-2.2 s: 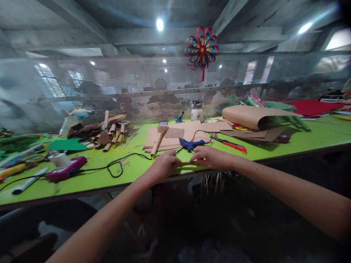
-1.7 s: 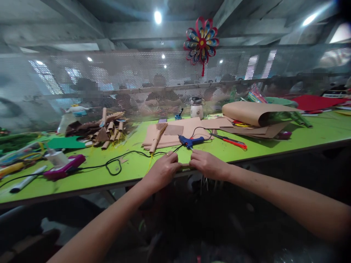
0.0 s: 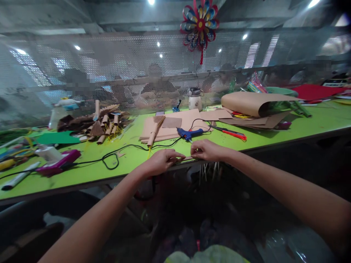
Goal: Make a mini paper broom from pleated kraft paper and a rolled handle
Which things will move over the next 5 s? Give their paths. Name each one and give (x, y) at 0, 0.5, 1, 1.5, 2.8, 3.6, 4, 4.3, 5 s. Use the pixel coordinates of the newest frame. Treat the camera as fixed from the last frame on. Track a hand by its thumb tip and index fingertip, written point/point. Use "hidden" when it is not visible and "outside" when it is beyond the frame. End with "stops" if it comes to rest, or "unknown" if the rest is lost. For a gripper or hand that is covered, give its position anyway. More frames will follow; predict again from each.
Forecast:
left hand: (175, 161)/(185, 158) (173, 161)/(185, 161) (179, 167)/(187, 159) (177, 171)/(181, 161) (177, 155)/(179, 158) (184, 158)/(184, 161) (178, 159)/(179, 163) stops
right hand: (195, 155)/(194, 158) (197, 155)/(197, 158) (198, 154)/(195, 156) (203, 155)/(194, 159) (195, 152)/(193, 155) (191, 157)/(189, 160) (191, 157)/(191, 160) (194, 157)/(192, 160) (195, 157)/(196, 160)

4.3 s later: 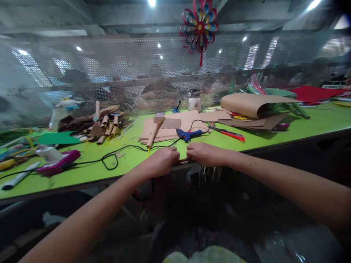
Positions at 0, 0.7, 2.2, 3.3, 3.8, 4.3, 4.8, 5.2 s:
left hand: (176, 161)/(176, 166) (177, 162)/(176, 165) (173, 162)/(174, 164) (172, 171)/(172, 171) (178, 164)/(181, 164) (180, 168)/(183, 165) (172, 172)/(177, 166) (173, 171)/(181, 161)
right hand: (192, 158)/(191, 161) (194, 158)/(195, 161) (196, 158)/(194, 160) (199, 162)/(198, 164) (202, 164)/(197, 163) (198, 167)/(188, 160) (204, 166)/(196, 159) (201, 167)/(191, 160)

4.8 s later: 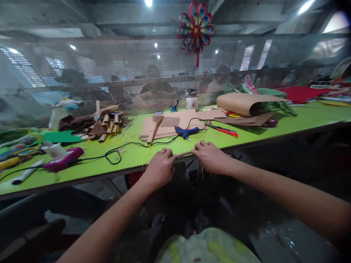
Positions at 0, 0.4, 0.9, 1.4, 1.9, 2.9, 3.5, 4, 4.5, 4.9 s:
pleated kraft paper strip: (184, 155) (184, 154) (186, 153) (184, 149) (191, 161) (195, 191) (190, 184) (192, 183) (185, 182) (158, 161)
left hand: (171, 165)/(176, 159) (172, 164)/(179, 155) (174, 165)/(183, 155) (176, 155)/(179, 148) (182, 169)/(184, 166) (196, 185)/(196, 183) (187, 179)/(185, 176) (190, 180)/(187, 178) (183, 178)/(182, 179) (156, 159)/(152, 156)
right hand: (200, 158)/(193, 153) (197, 160)/(188, 154) (196, 156)/(192, 150) (192, 147)/(193, 149) (205, 157)/(198, 154) (204, 176)/(196, 177) (198, 201)/(201, 213) (201, 198)/(209, 213) (210, 163)/(210, 167) (209, 128)/(210, 132)

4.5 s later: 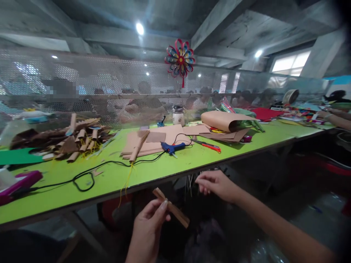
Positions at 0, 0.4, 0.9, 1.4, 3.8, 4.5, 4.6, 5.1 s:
pleated kraft paper strip: (171, 207) (142, 185) (151, 160) (153, 159) (151, 157) (150, 183) (149, 186) (139, 191)
scissors with yellow and red handles: (214, 130) (214, 130) (214, 130) (214, 130) hidden (193, 207) (193, 209) (190, 212)
left hand: (169, 203)/(168, 203) (140, 182)/(135, 178) (151, 156)/(149, 156) (154, 158)/(151, 157) (150, 153)/(148, 155) (147, 180)/(145, 179) (147, 183)/(145, 181) (136, 188)/(134, 185)
right hand: (197, 182)/(197, 187) (196, 145)/(197, 148) (206, 148)/(206, 147) (207, 144)/(207, 140) unknown

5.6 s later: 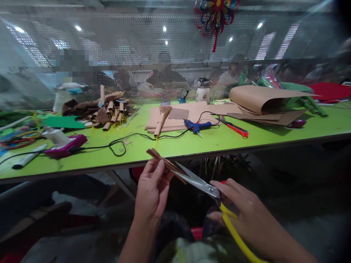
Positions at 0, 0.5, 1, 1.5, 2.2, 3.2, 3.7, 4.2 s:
pleated kraft paper strip: (167, 165) (165, 166) (165, 167) (166, 169) (170, 172) (171, 175) (172, 175) (174, 177)
scissors with yellow and red handles: (217, 195) (216, 197) stops
left hand: (166, 163)/(162, 158) (163, 165)/(158, 162) (163, 165)/(158, 163) (164, 166)/(157, 164) (168, 168)/(163, 166) (168, 169)/(163, 166) (168, 170)/(164, 167) (169, 172)/(165, 169)
right hand: (213, 213)/(211, 185) (211, 217)/(210, 188) (211, 220)/(210, 190) (212, 218)/(211, 192) (211, 219)/(210, 190) (211, 220)/(209, 192) (213, 220)/(210, 193) (213, 217)/(211, 192)

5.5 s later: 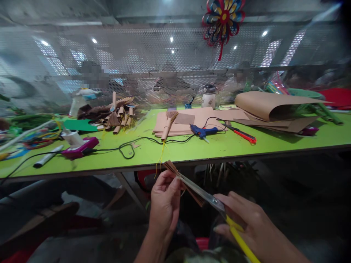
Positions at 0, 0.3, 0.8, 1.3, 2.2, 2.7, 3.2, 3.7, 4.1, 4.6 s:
pleated kraft paper strip: (185, 184) (186, 185) (189, 188) (189, 190) (188, 194) (190, 195) (191, 195) (186, 190) (178, 184) (186, 185)
scissors with yellow and red handles: (221, 208) (220, 206) (218, 207) (217, 206) (215, 210) (214, 207) (214, 208) (222, 201) (245, 205) (253, 132)
left hand: (180, 179)/(175, 173) (182, 180)/(178, 176) (185, 184)/(181, 180) (186, 184)/(182, 180) (184, 187)/(179, 181) (186, 188)/(181, 183) (187, 189)/(183, 185) (181, 183)/(179, 179) (174, 177)/(171, 170) (188, 178)/(188, 168)
right hand: (217, 226)/(213, 201) (217, 224)/(211, 201) (214, 225)/(210, 199) (211, 225)/(210, 198) (210, 228)/(210, 201) (208, 227)/(206, 198) (208, 224)/(205, 199) (216, 217)/(214, 194) (260, 218)/(240, 197) (256, 137)/(256, 131)

